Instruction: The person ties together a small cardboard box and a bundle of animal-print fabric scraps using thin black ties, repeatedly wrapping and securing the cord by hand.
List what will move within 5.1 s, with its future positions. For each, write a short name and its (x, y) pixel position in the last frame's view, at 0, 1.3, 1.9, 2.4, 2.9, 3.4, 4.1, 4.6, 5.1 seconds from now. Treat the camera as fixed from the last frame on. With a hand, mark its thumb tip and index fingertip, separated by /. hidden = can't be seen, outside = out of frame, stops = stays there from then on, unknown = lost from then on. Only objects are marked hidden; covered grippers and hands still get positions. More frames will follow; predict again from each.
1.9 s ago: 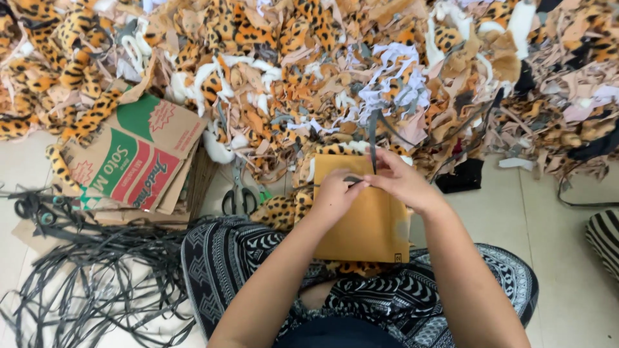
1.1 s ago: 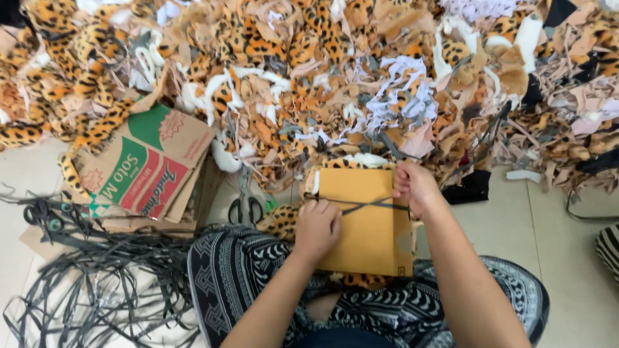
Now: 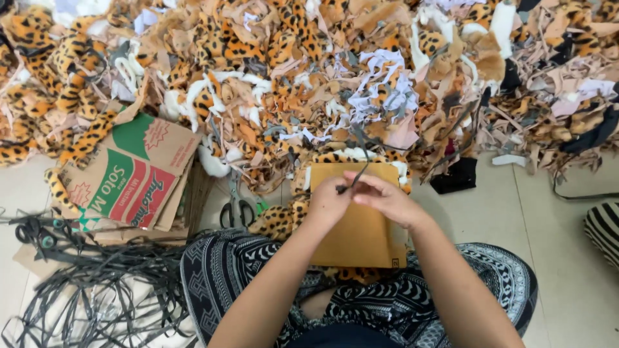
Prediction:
thin black tying cord: (348, 187) (364, 184) (364, 186) (358, 187) (356, 185) (359, 190) stops
left hand: (360, 189)/(355, 192) (361, 191)/(359, 180) (360, 188)/(365, 195) (353, 189)/(354, 203) (366, 191)/(365, 196) (359, 187)/(360, 203) (360, 200)/(350, 188) (356, 195)/(346, 193) (368, 200)/(359, 195)
right hand: (351, 202)/(346, 176) (363, 175)/(361, 178) (371, 167)/(380, 186) (387, 170)/(388, 189) (347, 168)/(356, 183) (365, 202)/(355, 176) (366, 192)/(363, 188) (368, 195)/(367, 192) (368, 190)/(360, 192)

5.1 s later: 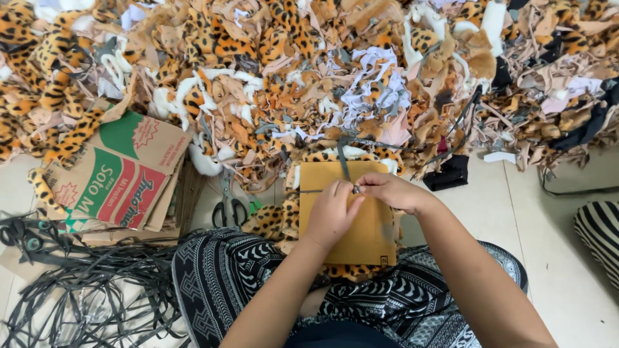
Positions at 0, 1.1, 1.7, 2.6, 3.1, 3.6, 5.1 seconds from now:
bundle of leopard-print fabric with yellow cardboard cover: (346, 213) (346, 213) (346, 213) (343, 214) (333, 184) (316, 134) (334, 186)
thin black tying cord: (355, 189) (353, 191) (355, 188) (345, 190) (324, 141) (314, 98) (349, 162)
left hand: (360, 198)/(351, 193) (347, 218)/(344, 221) (356, 200)/(344, 187) (358, 194)/(339, 203) (325, 119)/(318, 133) (312, 85)/(306, 105) (347, 152)/(340, 159)
right hand: (360, 188)/(353, 190) (357, 171)/(366, 167) (351, 176)/(360, 168) (374, 135)/(371, 130) (355, 120)/(348, 124) (358, 187)/(357, 195) (359, 245)/(365, 249)

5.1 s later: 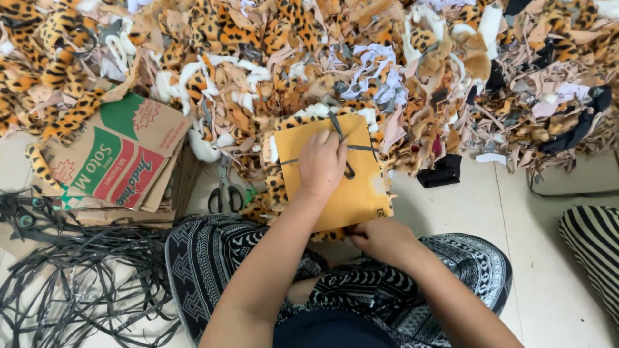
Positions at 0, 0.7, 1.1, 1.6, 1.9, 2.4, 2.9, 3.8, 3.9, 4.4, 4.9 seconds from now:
bundle of leopard-print fabric with yellow cardboard cover: (331, 174) (343, 203) stops
thin black tying cord: (346, 152) (353, 192) (354, 206) (354, 197) (354, 195) (355, 191) (358, 191) (356, 189) (356, 190) (349, 186) (347, 191)
thin black cord strand: hidden hidden hidden (408, 141) (396, 111) (392, 117) stops
left hand: (345, 142)/(337, 149) (355, 199)/(355, 203) (359, 230)/(355, 222) (360, 224)/(348, 217) (361, 209)/(351, 215) (356, 179)/(361, 181) (360, 171)/(341, 180) (347, 192)/(338, 189) (353, 200)/(339, 194) (337, 191)/(332, 191) (337, 187)/(334, 188)
right hand: (352, 234)/(357, 238) (361, 219)/(361, 233) (362, 214)/(365, 227) (439, 106)/(437, 121) (406, 116)/(430, 81) (362, 189)/(362, 196) (365, 185)/(371, 175) (360, 181)/(357, 182) (357, 181)/(356, 182) (367, 180)/(360, 174) (345, 196)/(349, 190)

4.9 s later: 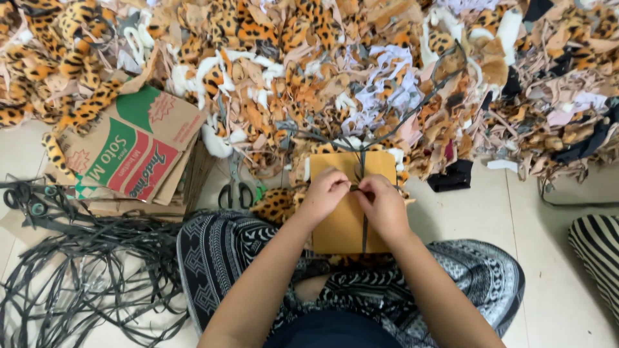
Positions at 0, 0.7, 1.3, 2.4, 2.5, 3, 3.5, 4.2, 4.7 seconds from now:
left hand: (349, 185)/(346, 185) (359, 197)/(352, 196) (355, 192)/(357, 184) (353, 170)/(353, 174) (360, 173)/(355, 172) (361, 177)/(358, 178) (358, 169)/(356, 164) (357, 178)/(355, 176) (349, 179)/(350, 178)
right hand: (358, 194)/(362, 188) (363, 197)/(362, 189) (368, 189)/(370, 188) (359, 195)/(358, 189) (355, 193)/(360, 189) (362, 188)/(374, 192) (363, 181)/(363, 176) (361, 178)/(357, 176) (360, 186)/(358, 182)

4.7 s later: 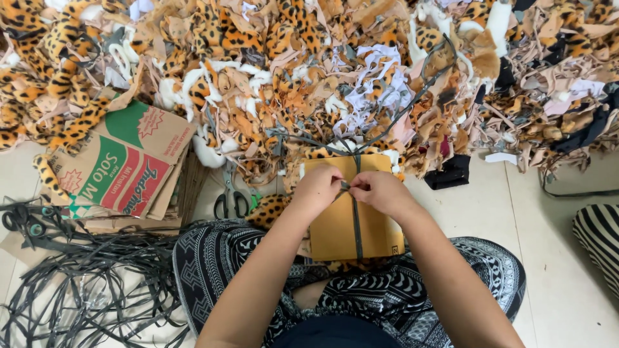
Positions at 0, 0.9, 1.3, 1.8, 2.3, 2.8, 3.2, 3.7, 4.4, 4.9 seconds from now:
left hand: (342, 185)/(342, 184) (342, 192)/(342, 187) (347, 193)/(343, 193) (339, 176)/(340, 171) (350, 179)/(347, 185) (341, 188)/(340, 186) (346, 183)/(342, 188) (351, 181)/(340, 182) stops
right hand: (353, 192)/(351, 187) (354, 185)/(354, 180) (355, 187)/(352, 183) (352, 192)/(359, 185) (353, 188)/(357, 183) (353, 187)/(358, 181) (354, 179)/(355, 174) (350, 184)/(352, 185) (352, 178)/(350, 174) (350, 179)/(354, 173)

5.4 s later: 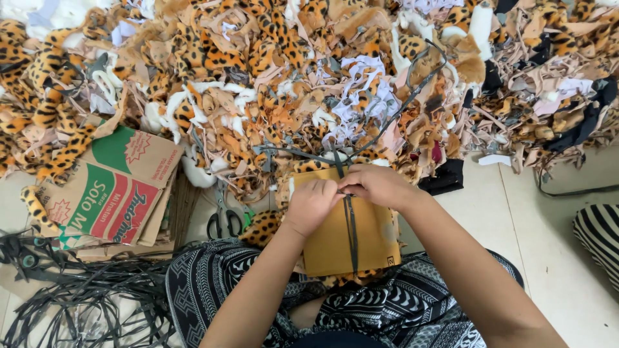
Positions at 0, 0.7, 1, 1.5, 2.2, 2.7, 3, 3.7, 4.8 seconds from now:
thin black tying cord: (345, 192) (344, 195) (344, 194) (346, 196) (345, 197) (346, 209) (350, 216) (354, 216) (368, 210)
left hand: (343, 195)/(330, 193) (342, 200)/(330, 195) (340, 197)/(337, 191) (343, 194)/(345, 195) (341, 194)/(344, 191) (340, 205)/(339, 202) (349, 210)/(346, 213) (353, 212)/(350, 211) (365, 208)/(367, 208)
right hand: (343, 191)/(346, 191) (342, 195)/(349, 189) (342, 192)/(348, 188) (348, 198)/(347, 190) (346, 196)/(348, 190) (350, 217)/(348, 222) (353, 234)/(350, 241) (378, 260)/(375, 260) (380, 214)/(378, 200)

